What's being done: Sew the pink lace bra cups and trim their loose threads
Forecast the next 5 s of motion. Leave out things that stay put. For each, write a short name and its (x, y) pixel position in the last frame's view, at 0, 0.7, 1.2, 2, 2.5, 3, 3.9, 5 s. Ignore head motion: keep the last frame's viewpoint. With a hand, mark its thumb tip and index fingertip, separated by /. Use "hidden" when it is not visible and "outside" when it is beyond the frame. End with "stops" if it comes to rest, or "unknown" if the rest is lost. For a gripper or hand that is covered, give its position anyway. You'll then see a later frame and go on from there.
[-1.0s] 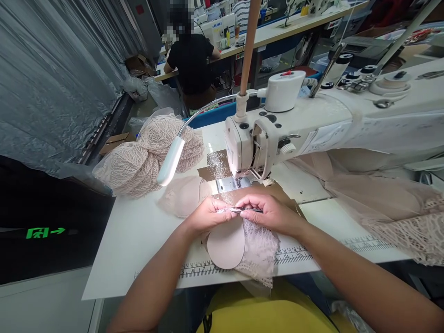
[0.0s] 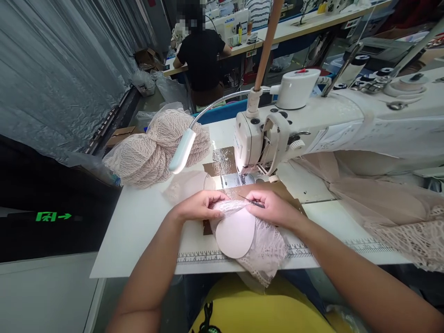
pink lace bra piece with two cups: (231, 224) (231, 226) (231, 227) (230, 226) (230, 227) (229, 227) (227, 216) (216, 217)
small black thread snips: (254, 203) (259, 206) (257, 206) (252, 208) (251, 207) (257, 208) (261, 194) (235, 234)
left hand: (229, 216)/(234, 207) (225, 216)/(222, 205) (245, 214)/(240, 213) (243, 212)/(244, 214) (244, 213)/(237, 221) (243, 212)/(243, 211) (214, 187)/(213, 179) (201, 188)/(199, 192)
right hand: (247, 207)/(248, 211) (252, 214)/(255, 215) (250, 213)/(246, 209) (245, 210)/(240, 208) (244, 209)/(240, 209) (249, 212)/(242, 204) (255, 197)/(249, 191) (246, 233)/(232, 233)

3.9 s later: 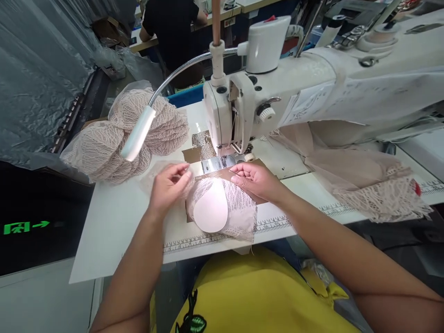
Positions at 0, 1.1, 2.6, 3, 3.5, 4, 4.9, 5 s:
pink lace bra piece with two cups: (207, 201) (196, 204) (215, 220) (217, 222) (217, 222) (217, 219) (220, 222) (220, 224)
small black thread snips: (239, 175) (217, 217) (209, 182) (212, 190) (209, 182) (210, 190) (205, 189) (205, 189)
left hand: (191, 173)/(190, 165) (178, 176)/(177, 181) (203, 195)/(205, 199) (206, 198)/(197, 205) (209, 196)/(204, 204) (186, 198)/(187, 196) (206, 195)/(198, 204) (205, 194)/(199, 202)
right hand: (233, 178)/(228, 173) (227, 215)/(214, 217) (210, 180)/(204, 183) (206, 194)/(204, 192) (203, 187)/(204, 185) (203, 197)/(210, 200) (203, 192)/(204, 192) (204, 188)/(206, 190)

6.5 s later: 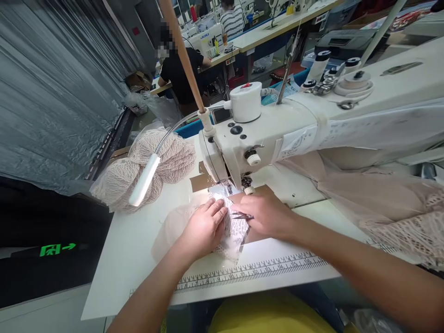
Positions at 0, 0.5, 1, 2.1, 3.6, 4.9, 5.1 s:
pink lace bra piece with two cups: (219, 229) (214, 223) (212, 223) (194, 207) (188, 200) (190, 211) (190, 211)
left hand: (223, 222)/(229, 210) (221, 209)/(231, 195) (221, 207)/(232, 196) (227, 213)/(233, 199) (220, 200)/(230, 196) (230, 214)/(232, 202) (229, 212)/(231, 202)
right hand: (248, 215)/(239, 218) (248, 209)/(234, 203) stops

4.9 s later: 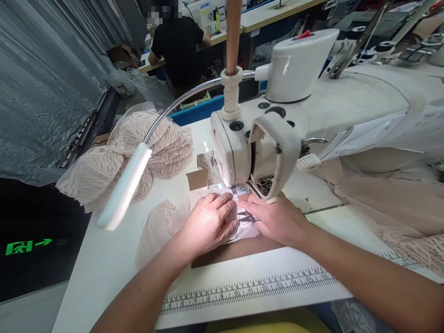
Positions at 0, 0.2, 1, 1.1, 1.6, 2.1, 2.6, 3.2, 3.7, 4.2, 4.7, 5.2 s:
pink lace bra piece with two cups: (187, 215) (187, 214) (185, 213) (185, 213) (183, 207) (183, 204) (184, 203) (177, 209) (198, 263) (204, 273) (211, 262) (209, 268)
small black thread snips: (248, 217) (247, 217) (249, 220) (249, 221) (247, 217) (248, 221) (246, 216) (247, 213) (253, 214) (260, 225) (269, 218) (239, 234)
left hand: (237, 221)/(238, 205) (235, 218)/(236, 205) (230, 219)/(239, 209) (228, 219)/(239, 209) (226, 211)/(235, 203) (227, 211)/(236, 203) (220, 205)/(233, 201) (220, 203)/(216, 185) (228, 236)/(221, 209) (233, 232)/(226, 233) (226, 227)/(220, 233) (226, 230)/(225, 232)
right hand: (260, 214)/(239, 205) (258, 212)/(239, 204) (258, 215)/(240, 207) (259, 215)/(240, 207) (256, 211)/(239, 202) (257, 215)/(238, 205) (253, 211)/(238, 201) (249, 211)/(238, 202) (245, 216)/(237, 209) (248, 239)/(247, 234) (258, 215)/(252, 213) (246, 239)/(233, 221)

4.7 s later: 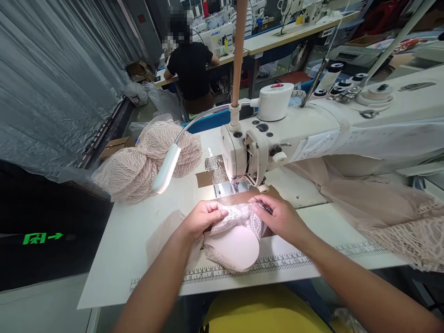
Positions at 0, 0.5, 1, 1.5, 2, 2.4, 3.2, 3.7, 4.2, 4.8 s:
small black thread snips: (264, 207) (239, 218) (237, 217) (235, 216) (235, 217) (236, 217) (253, 216) (250, 217) (239, 216) (238, 215)
left hand: (229, 212)/(224, 218) (229, 214)/(228, 217) (229, 214)/(231, 217) (229, 213)/(231, 219) (229, 213)/(228, 222) (229, 216)/(228, 219) (230, 225)/(234, 220) (232, 215)/(232, 220) stops
right hand: (254, 205)/(251, 204) (244, 222)/(234, 208) (243, 220)/(234, 207) (244, 219)/(234, 207) (244, 219)/(235, 208) (244, 220)/(236, 208) (246, 216)/(239, 202) (244, 218)/(239, 204) stops

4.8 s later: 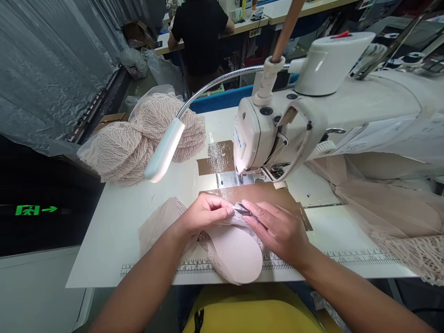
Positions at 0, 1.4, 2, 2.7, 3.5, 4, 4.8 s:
small black thread snips: (243, 210) (248, 212) (256, 221) (262, 213) (265, 209) (250, 209) (249, 210)
left hand: (236, 210)/(239, 215) (236, 211)/(234, 217) (244, 232)/(243, 199) (244, 218)/(238, 219) (247, 217)/(244, 221) (241, 208)/(247, 211) (241, 206)/(242, 218)
right hand: (249, 215)/(242, 202) (250, 216)/(245, 200) (247, 222)/(237, 200) (250, 215)/(244, 195) (255, 208)/(248, 194) (256, 216)/(247, 199) (255, 216)/(246, 199)

